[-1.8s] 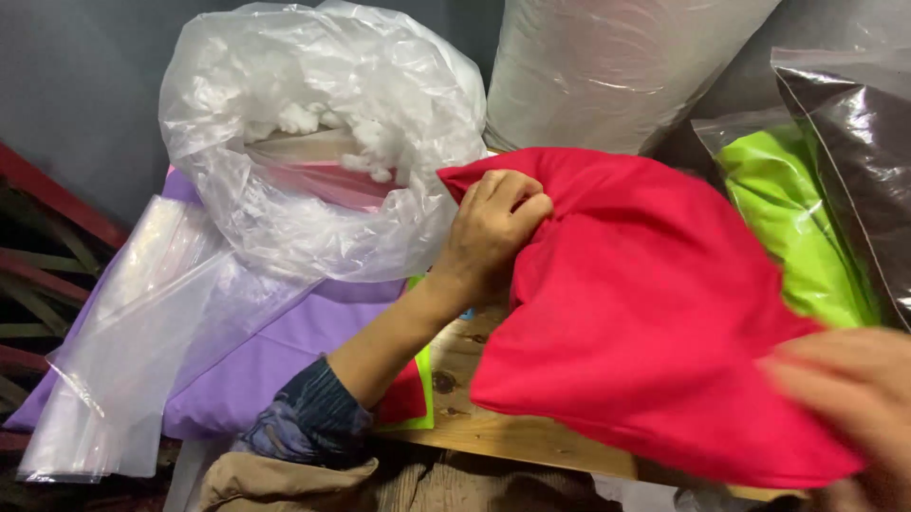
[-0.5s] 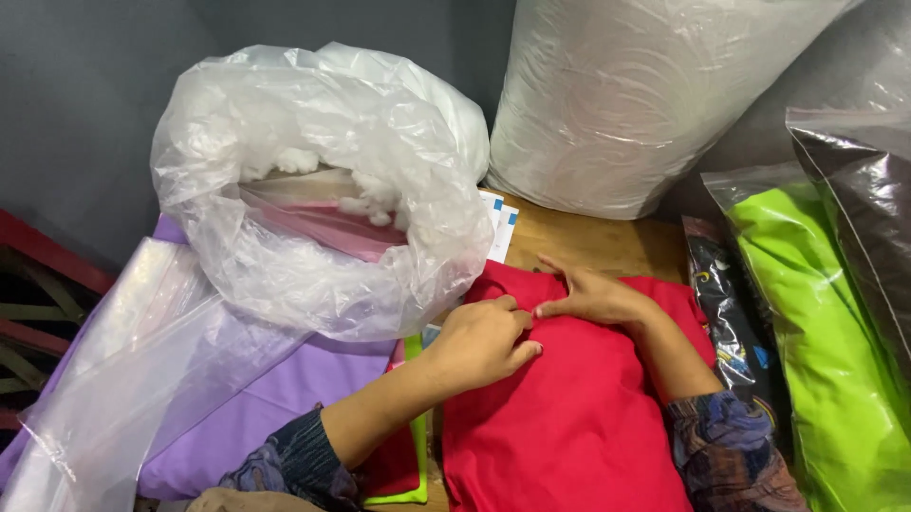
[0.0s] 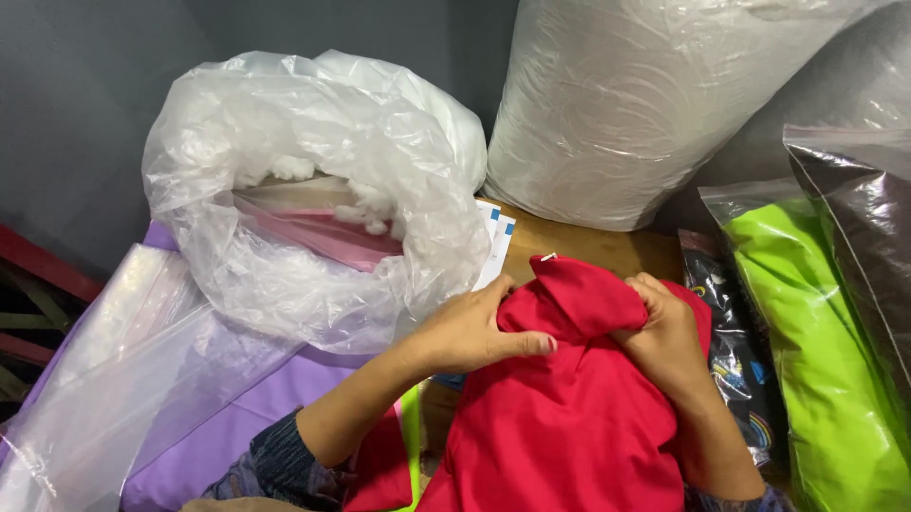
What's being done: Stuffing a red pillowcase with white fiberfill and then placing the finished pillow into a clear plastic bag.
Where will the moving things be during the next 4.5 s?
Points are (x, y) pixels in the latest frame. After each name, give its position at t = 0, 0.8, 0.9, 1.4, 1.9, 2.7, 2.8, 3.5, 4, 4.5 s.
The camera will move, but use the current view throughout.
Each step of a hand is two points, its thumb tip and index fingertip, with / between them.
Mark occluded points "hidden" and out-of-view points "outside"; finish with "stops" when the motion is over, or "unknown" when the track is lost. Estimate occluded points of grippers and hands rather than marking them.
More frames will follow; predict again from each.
red pillow: (569, 398) (591, 402) (584, 400) (575, 415) (570, 402) (564, 395) (555, 407) (557, 422) (688, 371) (645, 414)
left hand: (551, 347)/(518, 306) (567, 363)/(539, 356) (569, 377)/(575, 332) (519, 349)/(557, 341) (552, 333)/(528, 349) (564, 377)/(549, 345) (549, 387)/(523, 367) (575, 324)/(546, 297) (586, 378)/(615, 279) (532, 355)/(509, 368)
right hand: (591, 318)/(618, 323) (627, 315)/(622, 327) (632, 312)/(629, 332) (600, 368)/(568, 311) (592, 351)/(619, 369) (597, 349)/(583, 329) (558, 365)/(551, 353) (630, 377)/(626, 395) (720, 387)/(751, 351) (798, 382)/(910, 343)

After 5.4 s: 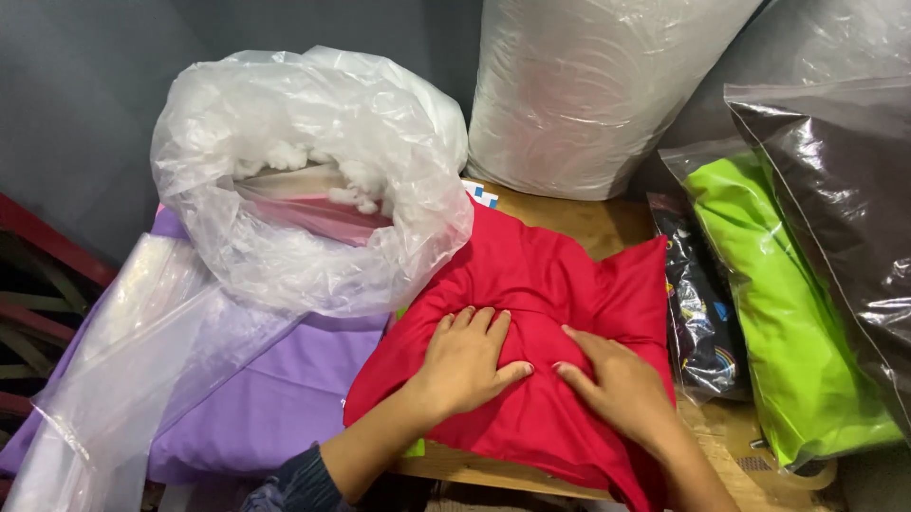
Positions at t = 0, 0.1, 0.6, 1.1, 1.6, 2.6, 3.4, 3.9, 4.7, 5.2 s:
red pillow: (527, 341) (529, 345) (530, 332) (559, 317) (595, 331) (546, 330) (571, 312) (550, 315) (544, 324) (542, 330)
left hand: (530, 366)/(505, 315) (519, 371)/(501, 318) (518, 475)/(515, 355) (497, 297)/(502, 311) (512, 227)/(527, 260) (510, 298)/(514, 268) (496, 298)/(486, 287) (495, 297)/(489, 283) (485, 267)/(473, 263) (506, 281)/(515, 215)
right hand: (563, 365)/(570, 326) (610, 349)/(617, 317) (566, 433)/(568, 370) (700, 368)/(669, 323) (748, 354)/(719, 297) (539, 354)/(546, 309) (517, 330)/(516, 316) (525, 336)/(511, 326) (539, 288)/(529, 281) (554, 286)/(551, 258)

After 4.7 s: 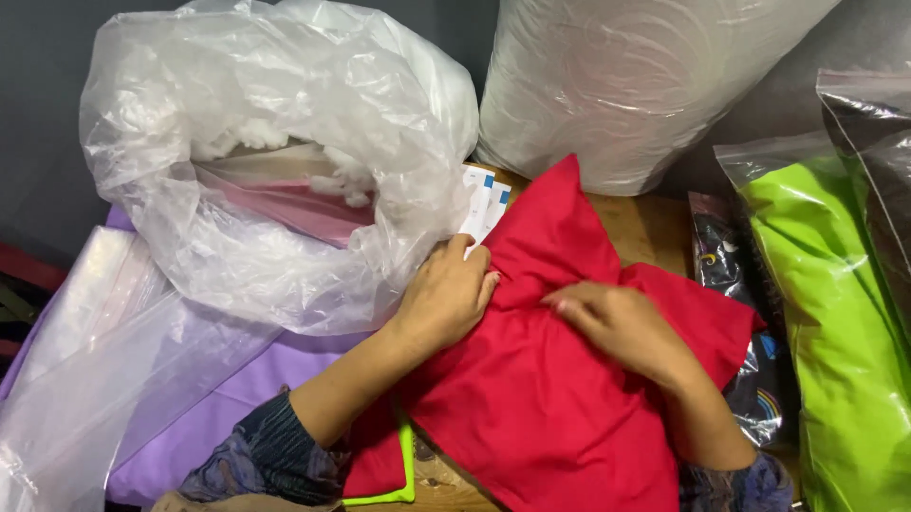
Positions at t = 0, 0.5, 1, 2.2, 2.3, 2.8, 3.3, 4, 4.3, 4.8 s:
red pillow: (562, 356) (560, 368) (572, 382) (575, 330) (581, 333) (695, 276) (541, 293) (711, 293) (673, 203) (653, 285)
left hand: (496, 282)/(482, 274) (522, 312)/(538, 229) (545, 311)/(537, 269) (515, 395)/(523, 323) (495, 374)/(484, 338) (562, 433)/(567, 358) (509, 291)/(500, 242) (491, 316)/(478, 196) (477, 263)/(479, 182) (511, 292)/(502, 229)
right hand: (559, 314)/(546, 299) (576, 311)/(575, 273) (646, 331)/(652, 347) (536, 445)/(547, 355) (517, 453)/(517, 369) (726, 293)/(715, 261) (599, 439)/(578, 381) (767, 263)/(770, 201) (758, 313)/(774, 259) (791, 315)/(822, 279)

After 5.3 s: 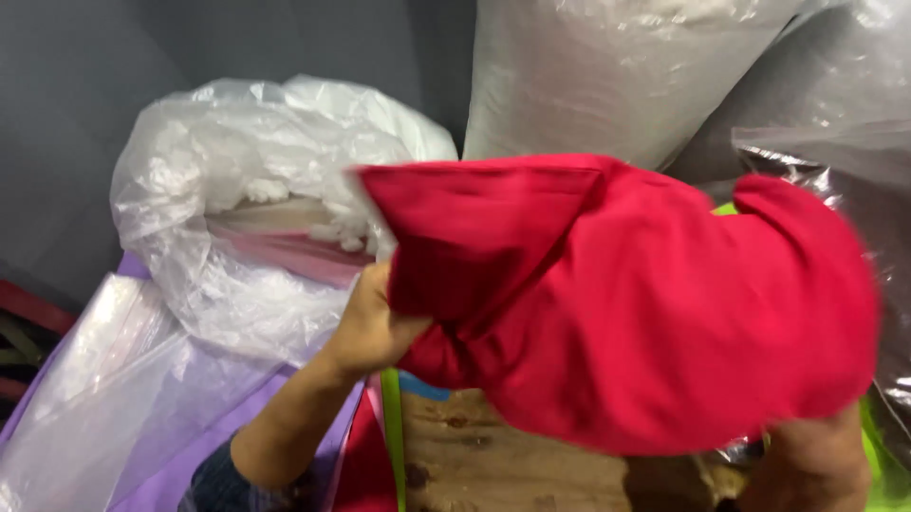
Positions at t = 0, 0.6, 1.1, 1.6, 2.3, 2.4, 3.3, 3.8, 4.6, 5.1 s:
red pillow: (619, 299) (552, 360) (537, 358) (564, 378) (531, 375) (524, 378) (526, 403) (561, 393) (526, 405) (520, 401)
left hand: (444, 295)/(425, 297) (447, 321)/(412, 312) (507, 391)/(501, 325) (507, 352)/(508, 340) (466, 269)/(490, 292) (471, 282)/(489, 272) (477, 317)/(481, 312) (433, 317)/(418, 302) (529, 392)/(515, 378) (520, 398)/(518, 387)
right hand: (740, 361)/(777, 307) (677, 340)/(704, 280) (523, 389)/(526, 318) (536, 406)/(521, 343) (577, 375)/(580, 349) (550, 398)/(558, 359) (604, 338)/(611, 304) (690, 356)/(697, 319) (554, 416)/(565, 406) (542, 355)/(540, 288)

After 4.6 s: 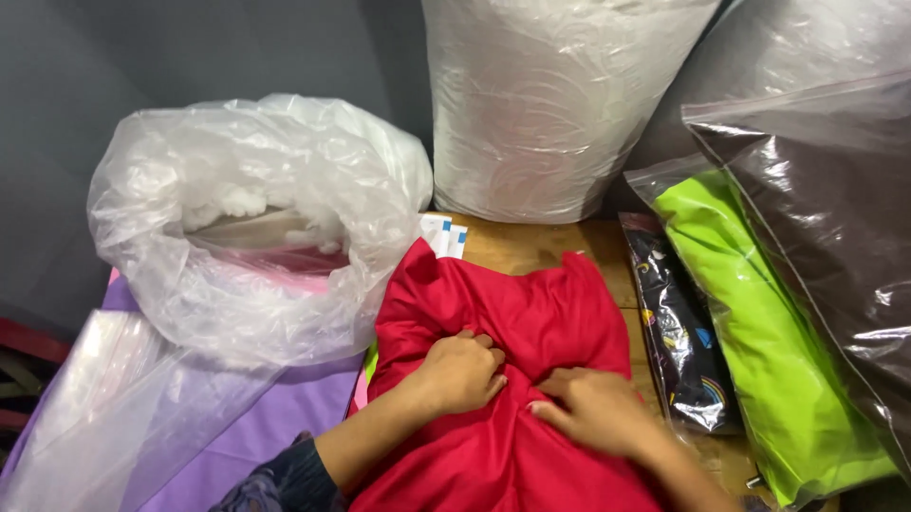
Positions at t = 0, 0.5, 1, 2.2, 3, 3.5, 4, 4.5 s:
red pillow: (505, 391) (501, 387) (524, 313) (511, 370) (494, 376) (514, 343) (584, 283) (533, 303)
left hand: (508, 378)/(496, 366) (498, 384)/(498, 374) (447, 327)/(396, 222) (475, 350)/(467, 335) (540, 511)/(564, 397) (514, 350)/(534, 345) (434, 353)/(479, 254) (488, 340)/(521, 266)
right hand: (531, 398)/(544, 389) (521, 342)/(516, 277) (659, 334)/(660, 309) (522, 368)/(528, 360) (594, 320)/(591, 316) (667, 315)/(630, 282) (727, 296)/(708, 280) (734, 354)/(729, 316)

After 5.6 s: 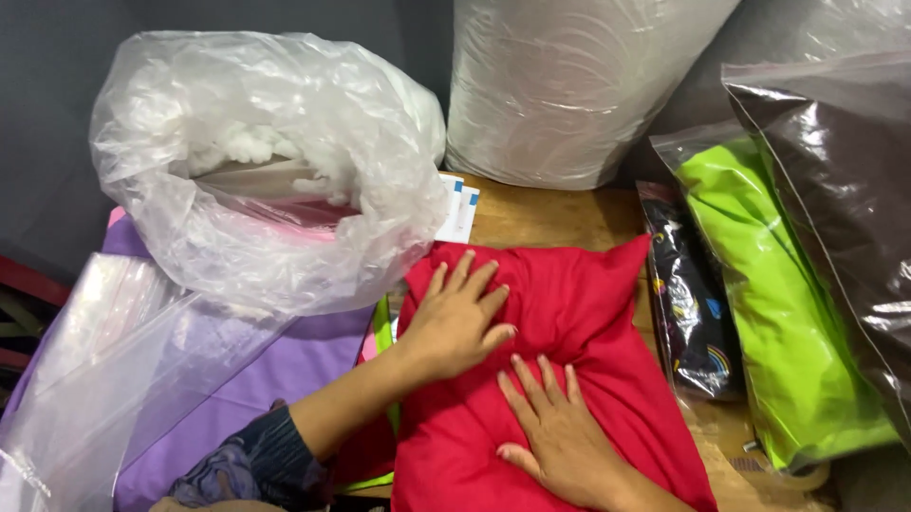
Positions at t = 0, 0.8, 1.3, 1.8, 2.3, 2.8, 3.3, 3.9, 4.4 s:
red pillow: (541, 377) (622, 321) (525, 300) (507, 346) (511, 341) (519, 335) (573, 273) (517, 313) (517, 313)
clear plastic bag: (142, 377) (142, 377) (142, 377) (142, 377) (142, 377) (142, 377) (142, 377) (177, 373) (93, 395)
left hand: (513, 334)/(509, 292) (514, 304)/(510, 284) (415, 373)/(361, 328) (510, 349)/(502, 270) (501, 358)/(491, 287) (401, 358)/(421, 331) (340, 331)/(342, 307) (235, 381)/(211, 352) (38, 376)/(23, 361)
right hand: (507, 452)/(504, 377) (754, 380)/(817, 338) (671, 140)/(668, 86) (509, 296)/(510, 255) (529, 316)/(523, 273) (607, 301)/(609, 254) (701, 277)/(694, 244) (268, 356)/(252, 343) (205, 319)/(202, 322)

